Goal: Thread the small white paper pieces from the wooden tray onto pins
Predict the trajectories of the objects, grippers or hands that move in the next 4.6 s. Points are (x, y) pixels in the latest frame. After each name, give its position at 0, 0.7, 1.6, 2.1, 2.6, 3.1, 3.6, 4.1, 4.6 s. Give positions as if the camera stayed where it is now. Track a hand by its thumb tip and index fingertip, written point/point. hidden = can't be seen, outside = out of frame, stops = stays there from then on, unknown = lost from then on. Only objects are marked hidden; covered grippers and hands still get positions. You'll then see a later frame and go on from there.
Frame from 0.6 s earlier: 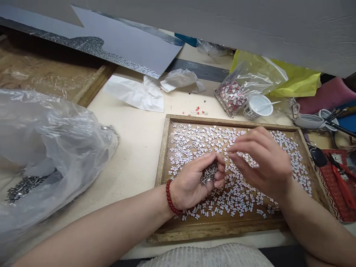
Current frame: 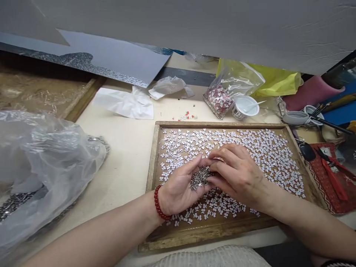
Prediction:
single thin metal pin: hidden hidden hidden hidden (216, 170) (218, 168) (219, 171) (221, 168) (224, 149)
left hand: (203, 157)/(214, 159) (208, 160)/(215, 159) (213, 165)/(220, 166) (221, 176)/(219, 177) (218, 171)/(216, 178) (218, 170)/(215, 177) (217, 169)/(215, 177) (216, 167)/(215, 175) (214, 165)/(214, 174)
right hand: (211, 174)/(210, 170) (214, 173)/(211, 162) (218, 172)/(217, 169) (219, 173)/(216, 170) (220, 172)/(218, 172) (220, 174)/(220, 175) (222, 173)/(221, 173) (226, 171)/(223, 173) (228, 152)/(226, 153)

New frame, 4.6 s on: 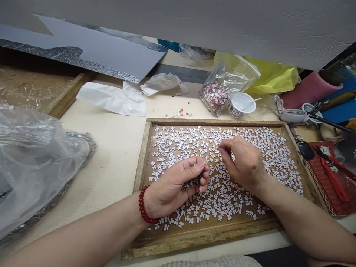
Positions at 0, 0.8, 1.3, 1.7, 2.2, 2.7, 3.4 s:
single thin metal pin: (217, 147) (214, 152) stops

